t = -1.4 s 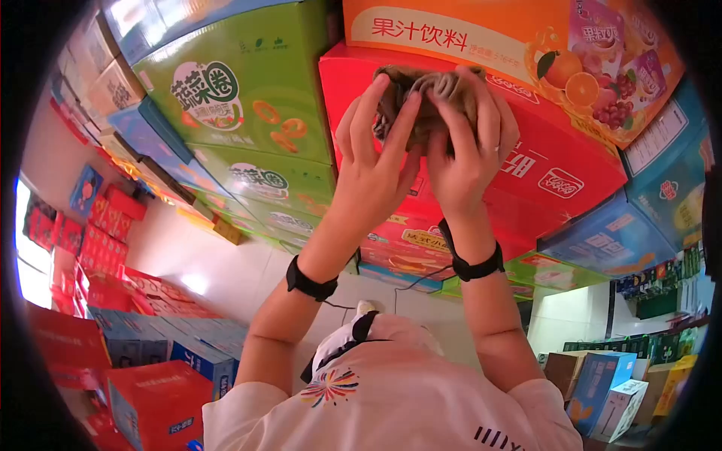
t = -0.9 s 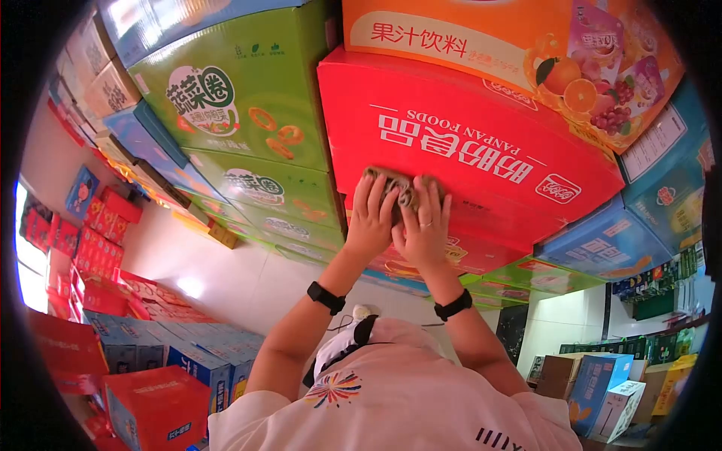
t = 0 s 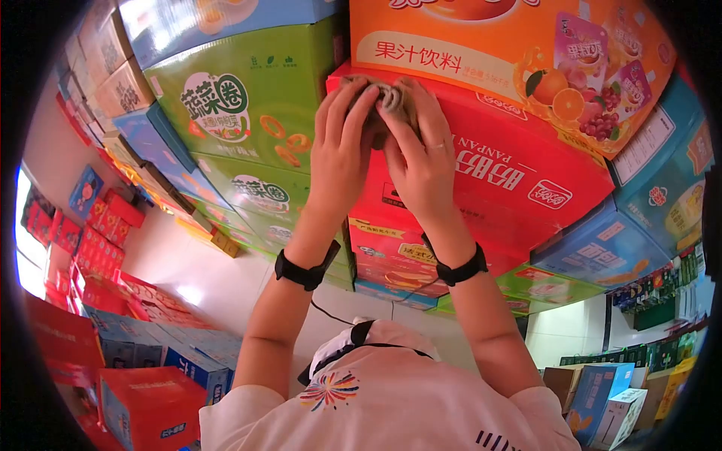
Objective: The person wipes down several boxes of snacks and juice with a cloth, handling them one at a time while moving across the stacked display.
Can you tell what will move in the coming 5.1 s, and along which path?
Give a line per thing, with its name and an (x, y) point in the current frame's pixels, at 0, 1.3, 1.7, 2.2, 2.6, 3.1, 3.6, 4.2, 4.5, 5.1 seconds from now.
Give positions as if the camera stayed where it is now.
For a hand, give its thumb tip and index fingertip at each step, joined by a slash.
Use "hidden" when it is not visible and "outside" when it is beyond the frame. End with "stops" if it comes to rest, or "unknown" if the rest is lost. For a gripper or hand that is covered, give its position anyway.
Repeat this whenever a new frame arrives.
brown cleaning cloth: (381, 107) (462, 147) (479, 191) (442, 237) (476, 200) (498, 200) (463, 241) (544, 210) (579, 186) (504, 251)
left hand: (367, 128)/(375, 91) (436, 156)/(456, 128) (457, 203)/(472, 187) (428, 249)/(442, 233) (457, 214)/(471, 197) (482, 214)/(500, 193) (445, 252)/(465, 237) (520, 225)/(546, 206) (553, 198)/(583, 177) (493, 264)/(507, 250)
right hand: (388, 133)/(382, 105) (464, 163)/(463, 151) (464, 211)/(469, 198) (436, 251)/(443, 243) (473, 211)/(474, 210) (478, 212)/(495, 199) (454, 252)/(460, 246) (548, 222)/(550, 209) (572, 203)/(582, 183) (503, 265)/(504, 257)

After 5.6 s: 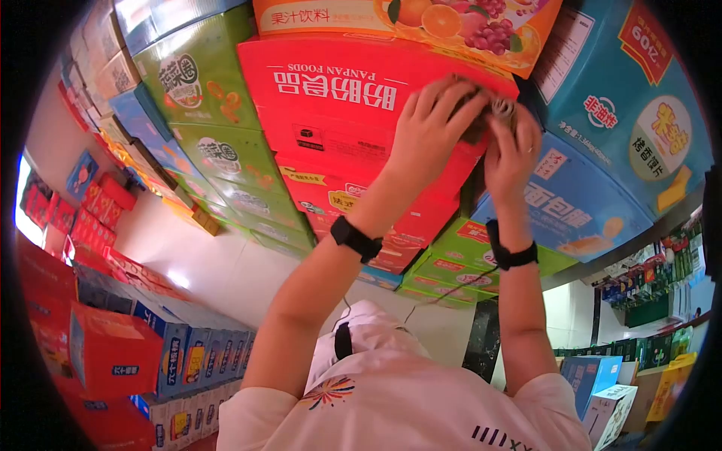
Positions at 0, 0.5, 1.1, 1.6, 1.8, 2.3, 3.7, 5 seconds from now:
brown cleaning cloth: (485, 113) (461, 154) (441, 194) (497, 88) (496, 77) (412, 58) (323, 53) (333, 36)
left hand: (457, 123)/(483, 97) (439, 170)/(455, 148) (423, 206)/(436, 185) (467, 100)/(493, 65) (467, 88)/(491, 55) (403, 66)/(411, 34) (312, 65)/(316, 29) (329, 47)/(325, 28)
right hand: (495, 128)/(488, 111) (457, 172)/(459, 156) (443, 209)/(441, 195) (492, 106)/(495, 81) (486, 92)/(496, 64) (406, 62)/(418, 41) (338, 72)/(329, 39) (337, 58)/(331, 34)

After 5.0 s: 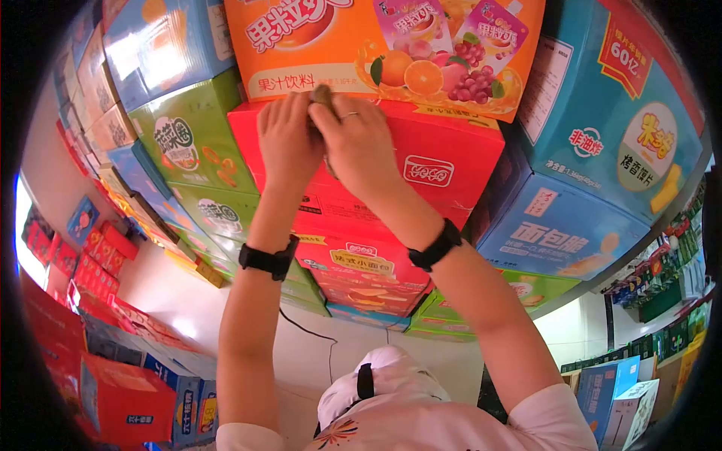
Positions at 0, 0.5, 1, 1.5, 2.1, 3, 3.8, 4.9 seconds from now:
brown cleaning cloth: (320, 107) (331, 116) (458, 143) (376, 118) (397, 138) (399, 200) (388, 112) (415, 249)
left hand: (318, 118)/(312, 98) (328, 129)/(321, 103) (443, 148)/(448, 119) (357, 142)/(362, 106) (389, 143)/(389, 112) (375, 203)/(391, 180) (380, 129)/(372, 92) (402, 266)/(411, 243)
right hand: (327, 130)/(319, 107) (340, 138)/(331, 119) (458, 159)/(459, 132) (378, 139)/(379, 119) (404, 165)/(400, 142) (413, 213)/(408, 201) (382, 123)/(390, 93) (414, 268)/(417, 250)

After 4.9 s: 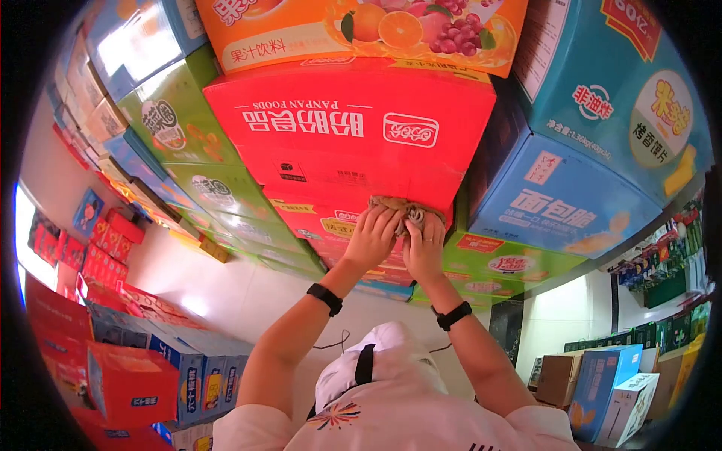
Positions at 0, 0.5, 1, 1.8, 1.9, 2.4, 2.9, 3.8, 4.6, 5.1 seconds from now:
brown cleaning cloth: (406, 216) (440, 116) (424, 214) (412, 220) (397, 218) (289, 197) (279, 196) (425, 223) (304, 202) (276, 193)
left hand: (392, 235)/(400, 211) (405, 148)/(416, 109) (410, 231)/(415, 212) (405, 237)/(409, 214) (386, 235)/(389, 212) (291, 208)/(286, 191) (283, 203)/(276, 188) (421, 241)/(422, 218) (308, 214)/(302, 192) (281, 200)/(274, 187)
right hand: (406, 237)/(407, 217) (452, 136)/(438, 103) (429, 232)/(425, 214) (414, 243)/(417, 223) (398, 241)/(400, 219) (300, 215)/(293, 200) (290, 214)/(282, 199) (435, 245)/(431, 227) (313, 217)/(306, 199) (286, 211)/(278, 199)

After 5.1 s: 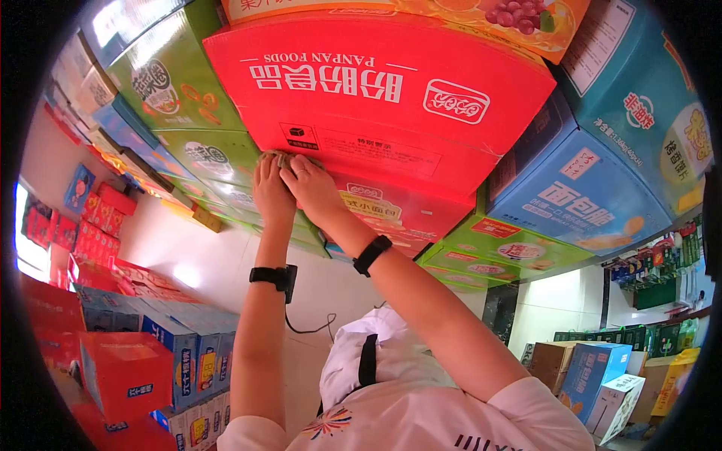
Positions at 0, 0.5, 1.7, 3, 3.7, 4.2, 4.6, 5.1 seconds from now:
brown cleaning cloth: (281, 162) (351, 184) (425, 175) (467, 142) (444, 186) (444, 202) (442, 199) (340, 175)
left hand: (287, 170)/(279, 155) (348, 194)/(348, 171) (424, 206)/(420, 171) (461, 183)/(463, 140) (440, 219)/(445, 188) (438, 228)/(444, 202) (433, 226)/(440, 199) (342, 201)/(341, 177)
right hand: (292, 183)/(284, 169) (369, 212)/(362, 191) (429, 202)/(425, 176) (470, 171)/(477, 148) (454, 204)/(455, 189) (451, 228)/(456, 203) (446, 220)/(452, 194) (354, 203)/(353, 179)

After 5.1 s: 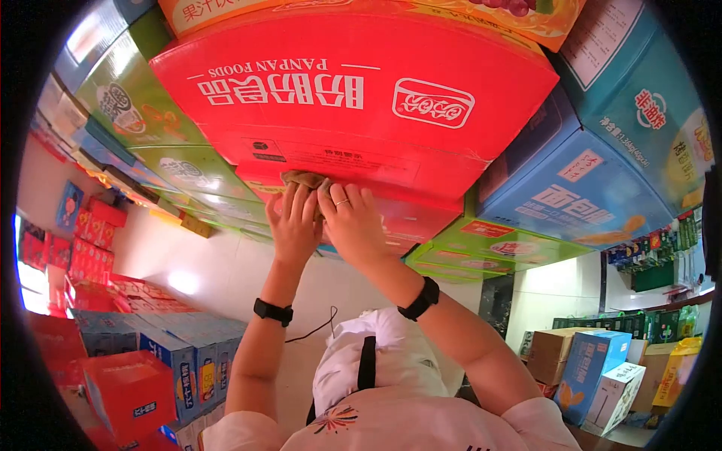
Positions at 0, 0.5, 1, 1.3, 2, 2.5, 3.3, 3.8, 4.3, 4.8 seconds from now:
brown cleaning cloth: (312, 186) (386, 206) (445, 214) (410, 208) (253, 171) (279, 182) (425, 278) (401, 262) (405, 247) (412, 257)
left hand: (318, 212)/(314, 188) (386, 239)/(385, 205) (434, 247)/(443, 214) (404, 239)/(408, 205) (260, 191)/(252, 171) (291, 198)/(283, 179) (409, 272)/(415, 255) (381, 253)/(378, 247) (397, 247)/(395, 232) (373, 225)/(371, 232)
right hand: (329, 216)/(326, 191) (386, 241)/(394, 201) (442, 246)/(454, 207) (411, 241)/(419, 201) (263, 202)/(262, 180) (294, 211)/(293, 189) (434, 286)/(434, 259) (408, 280)/(413, 255) (429, 253)/(425, 232) (458, 259)/(454, 249)

